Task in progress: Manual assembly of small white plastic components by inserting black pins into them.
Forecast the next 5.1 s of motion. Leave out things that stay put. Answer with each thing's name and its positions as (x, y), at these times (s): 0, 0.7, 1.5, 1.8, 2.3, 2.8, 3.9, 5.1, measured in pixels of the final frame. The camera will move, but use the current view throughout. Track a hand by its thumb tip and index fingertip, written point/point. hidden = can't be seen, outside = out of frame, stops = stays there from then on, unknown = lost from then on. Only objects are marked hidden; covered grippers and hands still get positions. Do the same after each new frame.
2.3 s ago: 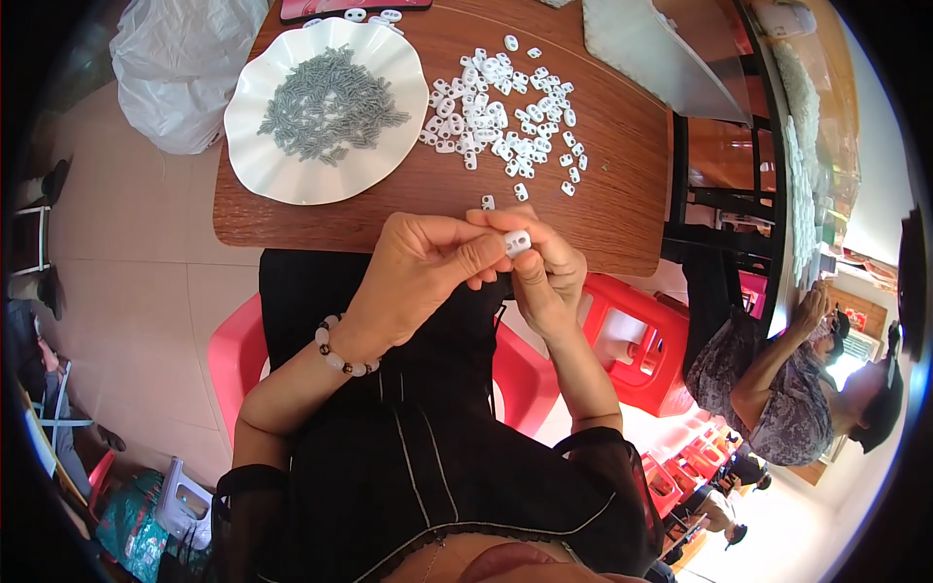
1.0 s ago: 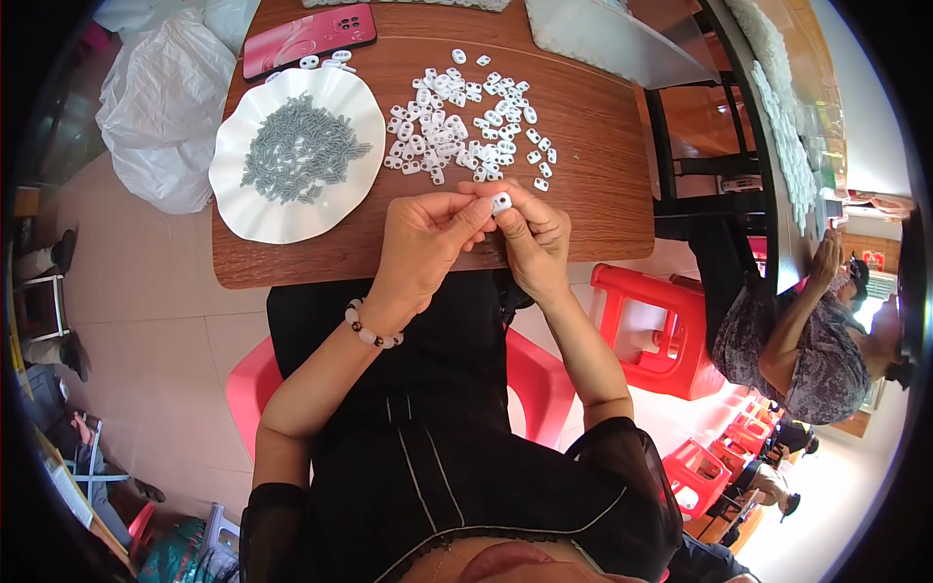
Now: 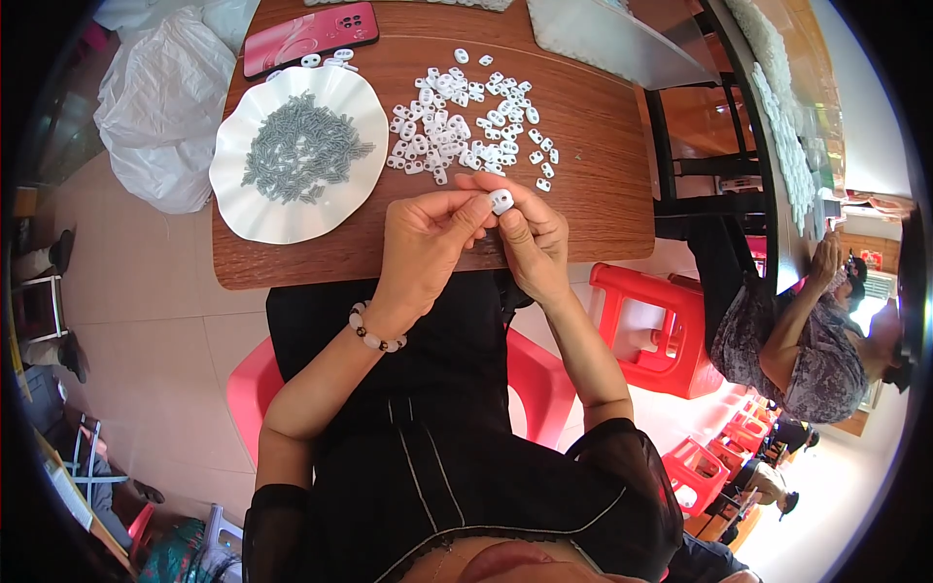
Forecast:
white oval plastic cord lock: (500, 201) (511, 199) (509, 188) (505, 187) (505, 190) (516, 200) (521, 188) (510, 217)
right hand: (510, 211)/(481, 178) (516, 206)/(485, 185) (522, 194)/(485, 167) (518, 193)/(484, 166) (515, 202)/(499, 175) (530, 211)/(515, 184) (546, 184)/(510, 181) (521, 220)/(514, 208)

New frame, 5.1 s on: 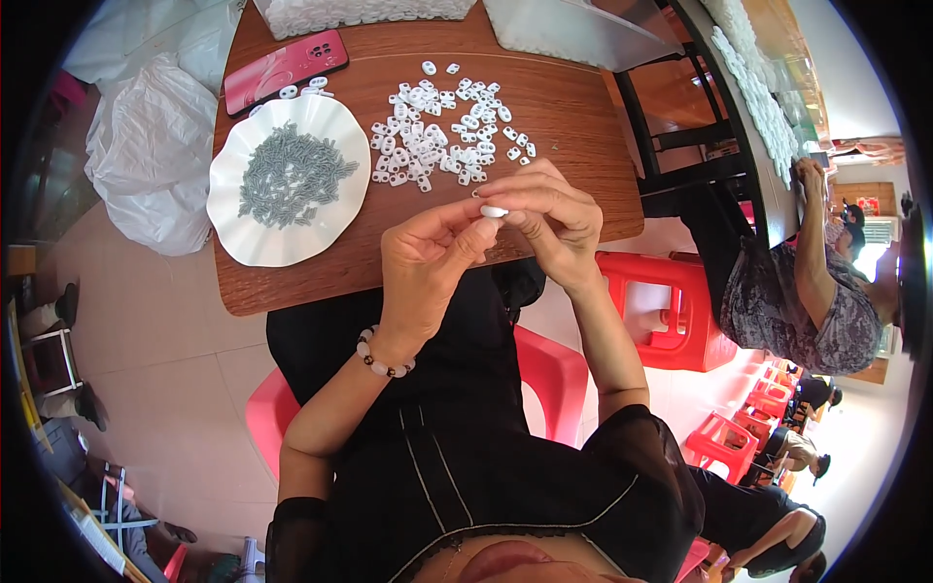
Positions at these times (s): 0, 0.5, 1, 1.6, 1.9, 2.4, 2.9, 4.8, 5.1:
white oval plastic cord lock: (493, 211) (487, 207) (482, 205) (473, 215) (469, 220) (466, 224) (467, 235) (458, 266) (463, 264)
left hand: (490, 224)/(492, 203) (470, 220)/(482, 212) (465, 209)/(479, 213) (466, 212)/(464, 234) (461, 213)/(465, 231) (461, 219)/(458, 237) (456, 231)/(459, 264) (446, 256)/(455, 283) (443, 253)/(457, 285)
right hand: (504, 212)/(495, 203) (496, 209)/(497, 208) (496, 211)/(500, 215) (485, 224)/(486, 229) (480, 225)/(477, 212) (472, 218)/(473, 233) (474, 243)/(479, 270) (464, 285)/(466, 257) (471, 278)/(473, 251)

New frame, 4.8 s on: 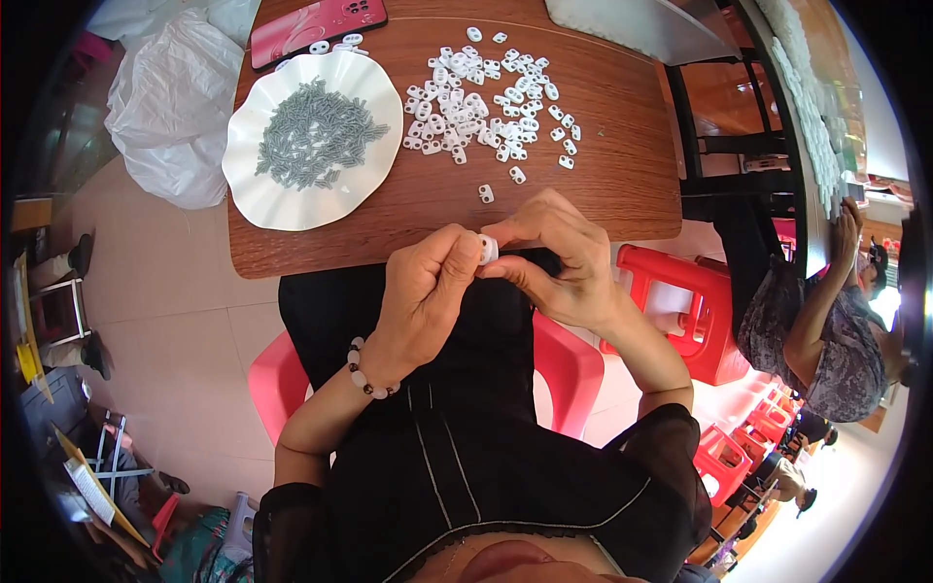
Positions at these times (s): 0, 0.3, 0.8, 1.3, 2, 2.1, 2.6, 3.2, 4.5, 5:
white oval plastic cord lock: (487, 249) (493, 247) (514, 214) (532, 192) (533, 194) (534, 195) (531, 196) (530, 208) (512, 206) (517, 194)
left hand: (475, 238)/(482, 267) (472, 234)/(484, 269) (500, 207)/(506, 243) (519, 191)/(535, 225) (518, 195)/(523, 237) (518, 195)/(524, 237) (514, 193)/(524, 230) (521, 207)/(519, 238) (507, 183)/(504, 209) (503, 183)/(513, 201)
right hand: (491, 270)/(497, 241) (499, 263)/(505, 235) (525, 229)/(522, 200) (530, 214)/(537, 169) (535, 213)/(539, 177) (535, 213)/(541, 180) (528, 214)/(539, 182) (531, 219)/(544, 204) (511, 222)/(510, 185) (513, 210)/(521, 179)

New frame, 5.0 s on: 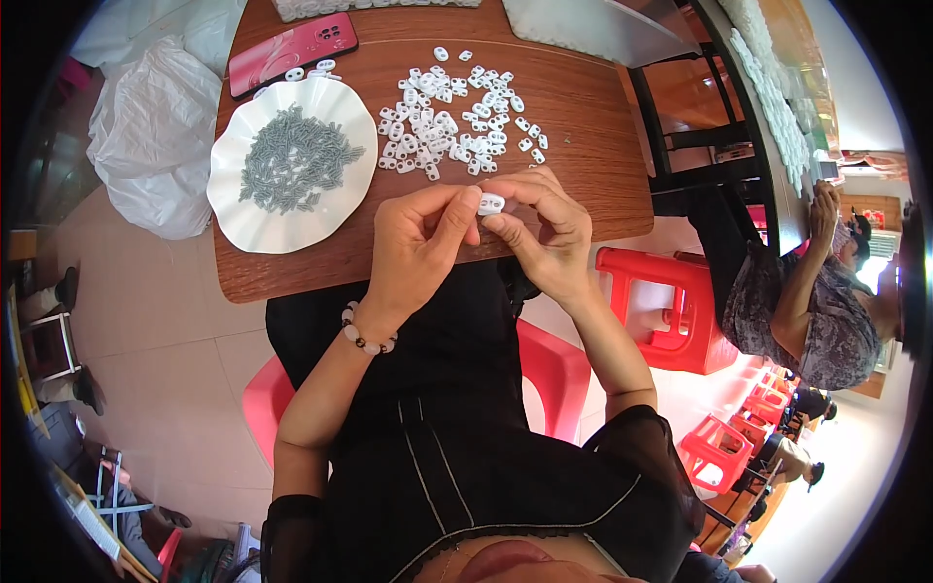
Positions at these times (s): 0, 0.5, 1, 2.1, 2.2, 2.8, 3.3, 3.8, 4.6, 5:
white oval plastic cord lock: (490, 204) (497, 194) (496, 189) (497, 188) (498, 186) (501, 184) (500, 184) (499, 175) (482, 157) (505, 98)
left hand: (476, 195)/(486, 211) (483, 186)/(494, 202) (483, 182)/(491, 196) (481, 180)/(494, 187) (482, 180)/(495, 186) (486, 179)/(498, 193) (486, 178)/(497, 188) (483, 168)/(497, 183) (465, 163)/(485, 165) (488, 102)/(507, 109)
right hand: (487, 220)/(492, 189) (486, 216)/(486, 173) (485, 203)/(489, 166) (486, 206)/(490, 160) (487, 205)/(492, 158) (494, 195)/(495, 168) (489, 201)/(493, 160) (488, 197)/(490, 147) (490, 170)/(485, 141) (517, 110)/(506, 72)

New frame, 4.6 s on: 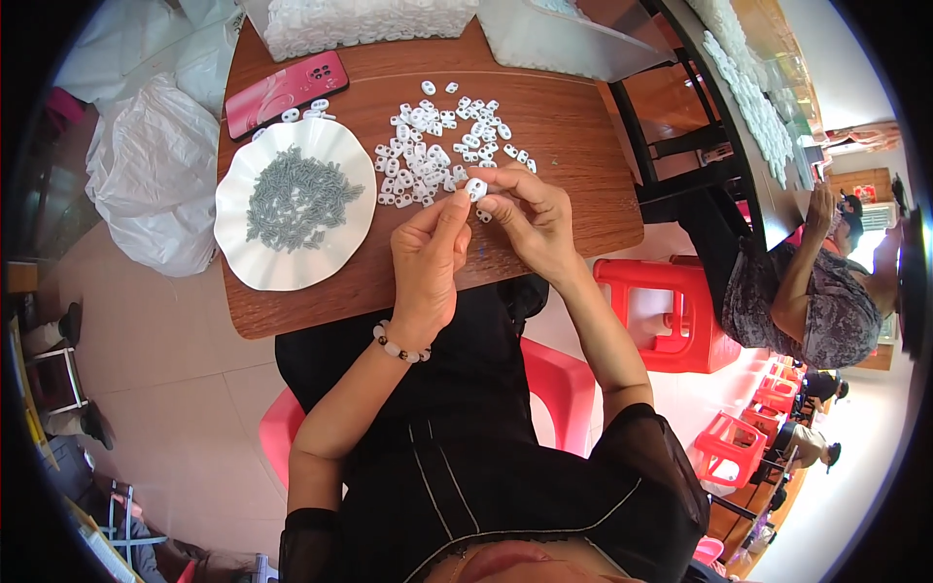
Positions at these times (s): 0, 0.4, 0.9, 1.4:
white oval plastic cord lock: (475, 189) (492, 133) (501, 133) (495, 147)
left hand: (460, 197)/(479, 196) (477, 139)/(495, 143) (491, 145)/(509, 149) (489, 161)/(501, 159)
right hand: (483, 201)/(477, 174) (505, 143)/(492, 108) (515, 138)/(503, 116) (510, 152)/(498, 134)

